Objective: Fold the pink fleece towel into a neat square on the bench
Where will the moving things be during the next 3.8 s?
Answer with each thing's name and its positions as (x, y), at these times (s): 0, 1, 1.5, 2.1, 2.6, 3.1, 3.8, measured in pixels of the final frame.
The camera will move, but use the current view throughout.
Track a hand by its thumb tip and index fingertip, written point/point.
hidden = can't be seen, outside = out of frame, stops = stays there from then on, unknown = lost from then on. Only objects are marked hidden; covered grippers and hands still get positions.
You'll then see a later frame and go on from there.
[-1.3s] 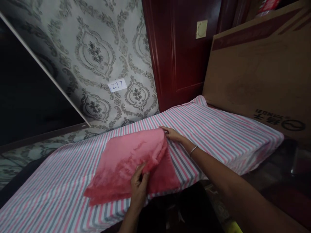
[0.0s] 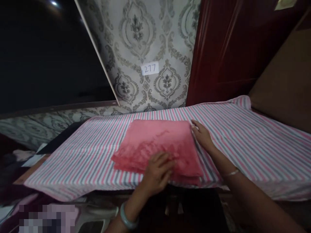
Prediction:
pink fleece towel: (158, 148) (162, 146) (160, 133) (163, 146) stops
left hand: (168, 169)/(175, 160) (126, 168)/(131, 152) (113, 140)/(117, 129) (131, 115)/(131, 113) (151, 125)/(150, 122) (150, 125)/(148, 121) (165, 140)/(164, 129)
right hand: (191, 125)/(189, 119) (192, 178)/(183, 163) (204, 138)/(193, 126) (193, 110)/(193, 108) (171, 123)/(171, 119) (172, 122)/(171, 119) (169, 137)/(168, 129)

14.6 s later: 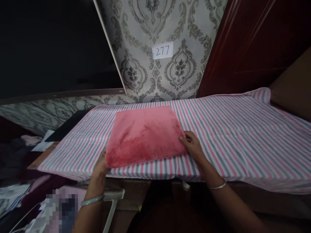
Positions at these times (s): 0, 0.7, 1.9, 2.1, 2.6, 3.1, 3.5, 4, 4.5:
pink fleece towel: (145, 135) (147, 134) (145, 135) (145, 134) (142, 115) (157, 135) stops
right hand: (180, 136)/(181, 137) (178, 150)/(182, 149) (185, 150)/(181, 131) (187, 149)/(177, 133) (197, 104)/(192, 99) (188, 102)/(190, 102) (196, 134)/(191, 134) (198, 145)/(196, 140) (208, 143)/(201, 148)

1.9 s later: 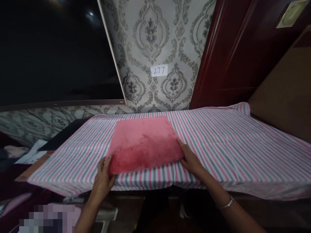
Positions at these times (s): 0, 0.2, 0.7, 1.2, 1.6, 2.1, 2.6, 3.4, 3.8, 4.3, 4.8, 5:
pink fleece towel: (144, 143) (144, 142) (143, 124) (156, 143) (156, 143) (156, 143) (157, 143) (155, 144) (156, 146) (155, 148) (157, 146) (157, 145)
left hand: (114, 172)/(111, 155) (112, 172)/(113, 158) (92, 123)/(89, 121) (126, 112)/(123, 113) (145, 143)/(144, 136) (137, 170)/(140, 153) (132, 171)/(136, 156) (132, 161)/(134, 150) (144, 126)/(141, 121) (145, 129)/(143, 125) stops
right hand: (182, 157)/(178, 139) (184, 156)/(174, 141) (189, 114)/(185, 111) (182, 113)/(184, 113) (191, 141)/(187, 142) (193, 151)/(191, 147) (202, 149)/(196, 155) (196, 144)/(195, 150) (177, 122)/(177, 125) (172, 119)/(173, 122) unknown

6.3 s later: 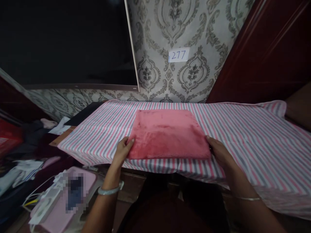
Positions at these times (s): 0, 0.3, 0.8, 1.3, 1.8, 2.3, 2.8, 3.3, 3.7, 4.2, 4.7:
left hand: (136, 140)/(132, 144) (132, 144)/(131, 145) (133, 148)/(133, 145) (138, 156)/(129, 138) (143, 112)/(131, 98) (159, 138)/(163, 129) (159, 108)/(162, 103) (163, 116)/(167, 104) (140, 142)/(138, 137) (141, 143)/(137, 144) (137, 142)/(133, 145)
right hand: (204, 136)/(200, 142) (206, 150)/(206, 153) (203, 153)/(205, 156) (204, 156)/(208, 142) (195, 118)/(202, 104) (198, 145)/(198, 144) (197, 144)/(197, 147) (199, 146)/(199, 150) (195, 140)/(192, 138) (188, 141)/(186, 139) (194, 144)/(190, 139)

